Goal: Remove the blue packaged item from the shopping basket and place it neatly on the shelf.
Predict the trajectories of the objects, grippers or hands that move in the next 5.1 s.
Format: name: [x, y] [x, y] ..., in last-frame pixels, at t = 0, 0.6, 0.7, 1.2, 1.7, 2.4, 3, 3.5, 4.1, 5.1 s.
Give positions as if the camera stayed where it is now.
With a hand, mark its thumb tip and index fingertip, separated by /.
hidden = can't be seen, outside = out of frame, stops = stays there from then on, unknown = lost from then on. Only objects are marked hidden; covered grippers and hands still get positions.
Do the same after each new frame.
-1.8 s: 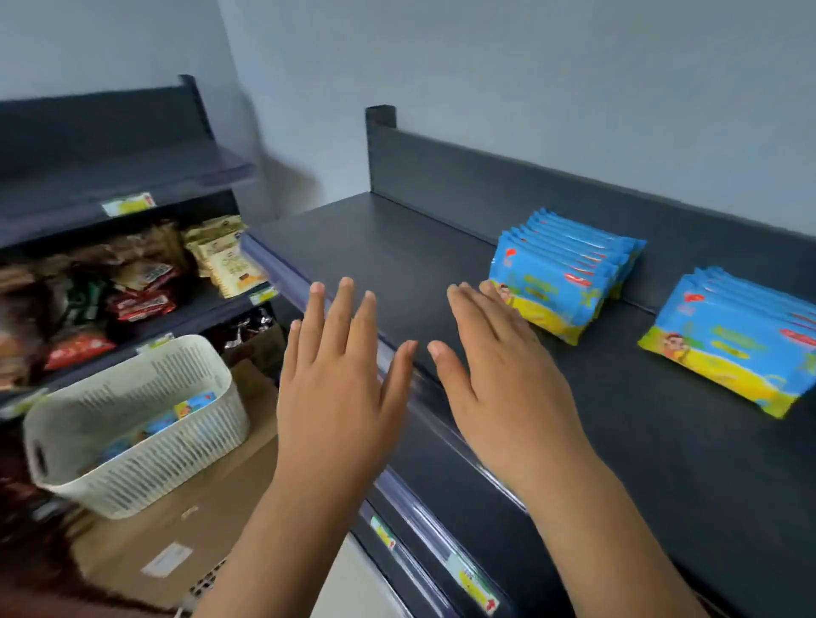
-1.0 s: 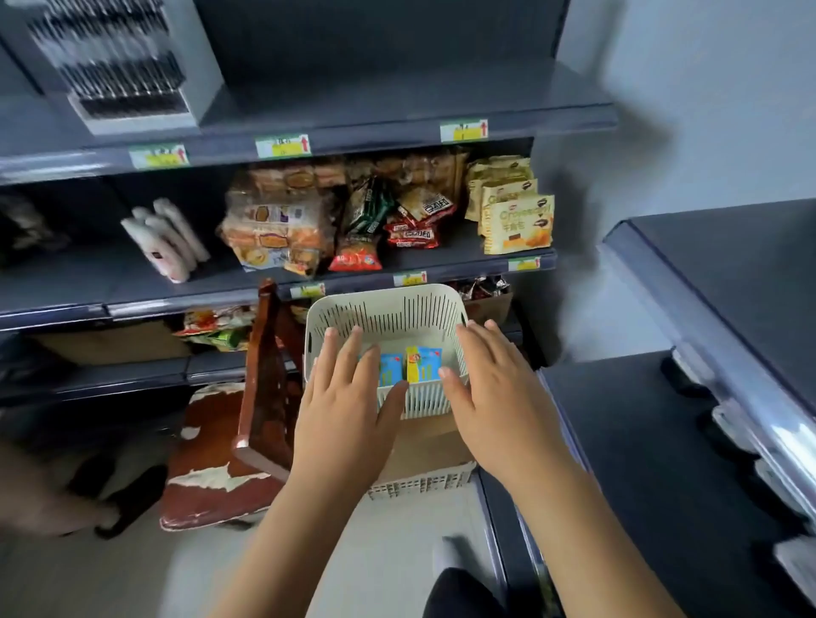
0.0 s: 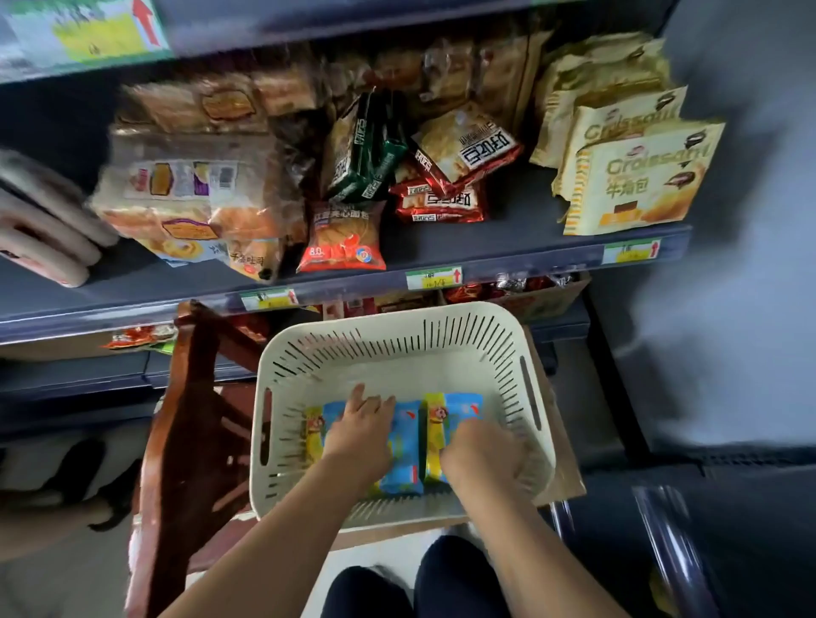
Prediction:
blue and yellow wipes pack: [400, 446] [390, 441] [387, 426] [376, 396] hidden hidden hidden hidden hidden hidden
blue and yellow wipes pack: [453, 424] [439, 416] [445, 407] [551, 420] hidden hidden hidden hidden hidden hidden
left hand: [387, 454]/[390, 392] [387, 446]/[366, 410] [377, 422]/[361, 395] [334, 405]/[333, 375] unknown
right hand: [461, 446]/[464, 449] [469, 439]/[466, 421] [469, 423]/[469, 406] [620, 467]/[612, 436] unknown

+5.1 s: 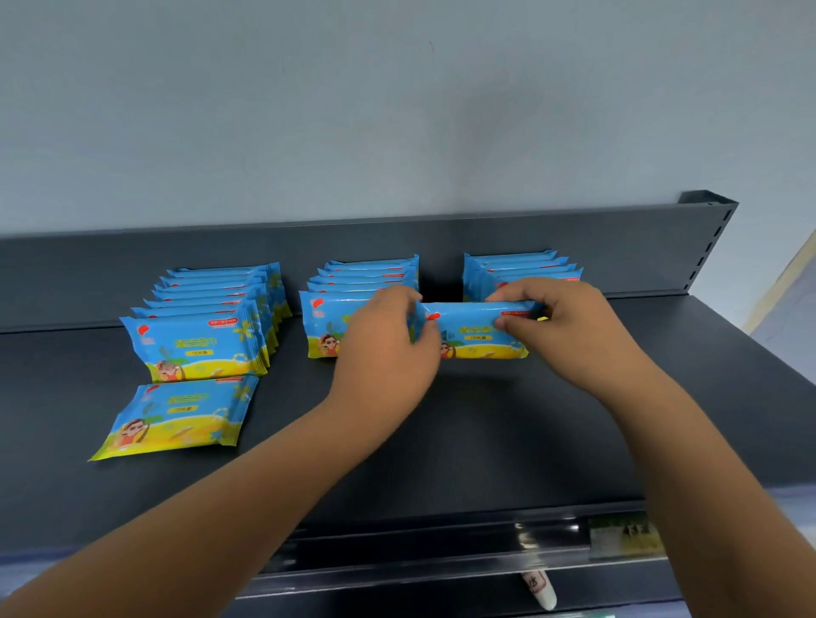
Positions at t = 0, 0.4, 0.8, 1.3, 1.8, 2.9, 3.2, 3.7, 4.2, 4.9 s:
blue and yellow wipes pack: [478, 330] [539, 317] [538, 311] [526, 317] stops
blue and yellow wipes pack: [179, 417] [179, 417] [179, 417] [179, 417] [179, 417] [183, 357] stops
left hand: [429, 318]/[420, 300] [503, 304]/[490, 305] [501, 295]/[485, 292] [518, 320]/[491, 315] [150, 399]/[143, 394] [121, 378]/[120, 346] [89, 375]/[72, 336] outside unknown
right hand: [501, 320]/[489, 305] [564, 309]/[556, 289] [566, 312]/[572, 256] [570, 303]/[591, 268] [301, 395]/[323, 413] [230, 364]/[249, 317] [143, 344]/[188, 300] outside outside outside

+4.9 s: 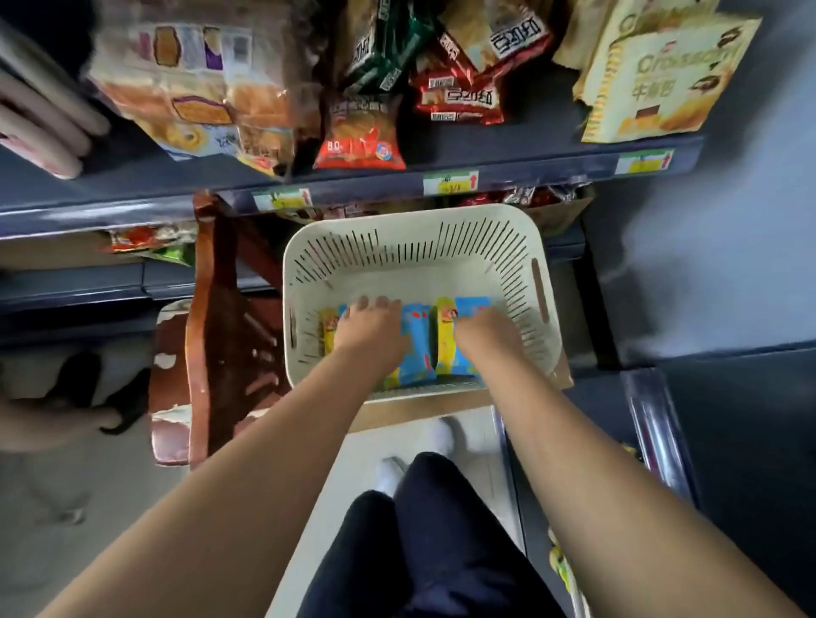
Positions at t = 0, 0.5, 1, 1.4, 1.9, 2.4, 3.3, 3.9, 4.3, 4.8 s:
blue and yellow wipes pack: [411, 344] [411, 344] [422, 288] [510, 339] hidden hidden hidden hidden hidden hidden
blue and yellow wipes pack: [459, 334] [447, 329] [510, 271] [686, 310] hidden hidden hidden hidden hidden hidden
left hand: [402, 332]/[398, 304] [402, 345]/[396, 310] [401, 284]/[398, 270] [450, 318]/[468, 295] unknown
right hand: [469, 322]/[474, 322] [451, 338]/[471, 328] [536, 291]/[534, 278] [757, 359]/[753, 305] unknown

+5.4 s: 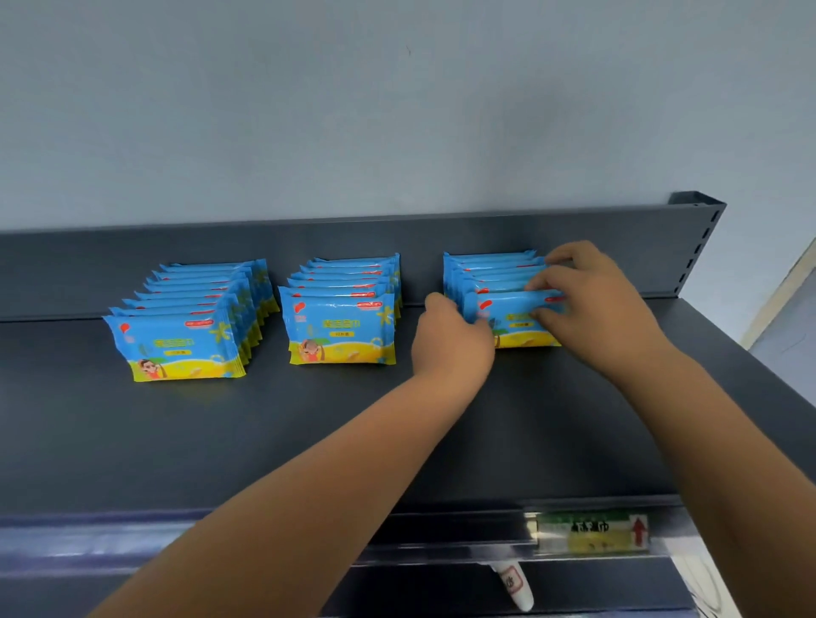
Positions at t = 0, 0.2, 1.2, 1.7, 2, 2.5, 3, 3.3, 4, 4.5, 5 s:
blue and yellow wipes pack: [519, 319] [515, 316] [488, 334] stops
left hand: [483, 310]/[462, 309] [473, 316]/[462, 321] [136, 469]/[105, 442] outside unknown
right hand: [545, 322]/[533, 297] [549, 320]/[545, 277] [173, 435]/[188, 378] outside outside outside outside outside outside outside outside

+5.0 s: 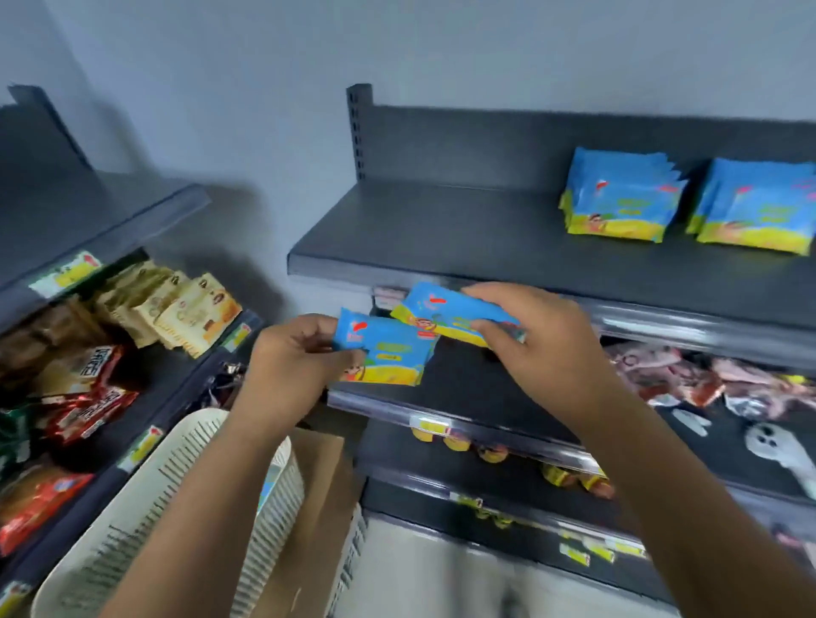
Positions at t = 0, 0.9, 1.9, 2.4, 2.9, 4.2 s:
blue and yellow wipes pack: [384, 349] outside [751, 224] [780, 217] [768, 220] [768, 220]
blue and yellow wipes pack: [456, 315] outside outside outside outside outside
left hand: [359, 360]/[358, 339] outside [754, 214]/[728, 204] [805, 223]/[797, 209] outside [813, 218]/[730, 197]
right hand: [480, 322]/[466, 293] outside outside outside outside outside

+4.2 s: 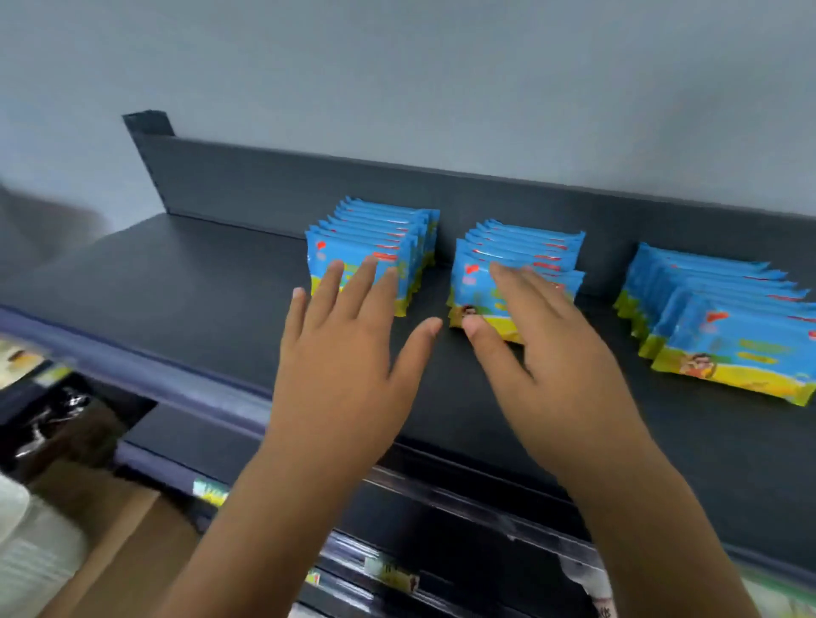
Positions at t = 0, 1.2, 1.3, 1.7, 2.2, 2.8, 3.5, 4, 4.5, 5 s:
blue and yellow wipes pack: hidden outside outside outside outside outside outside outside outside [64, 479]
blue and yellow wipes pack: hidden outside outside outside outside outside outside outside outside [139, 455]
left hand: [430, 322]/[391, 278] outside outside outside outside outside outside outside outside outside/[5, 482]
right hand: [475, 317]/[491, 269] outside outside outside outside outside outside outside outside [139, 481]/[129, 467]

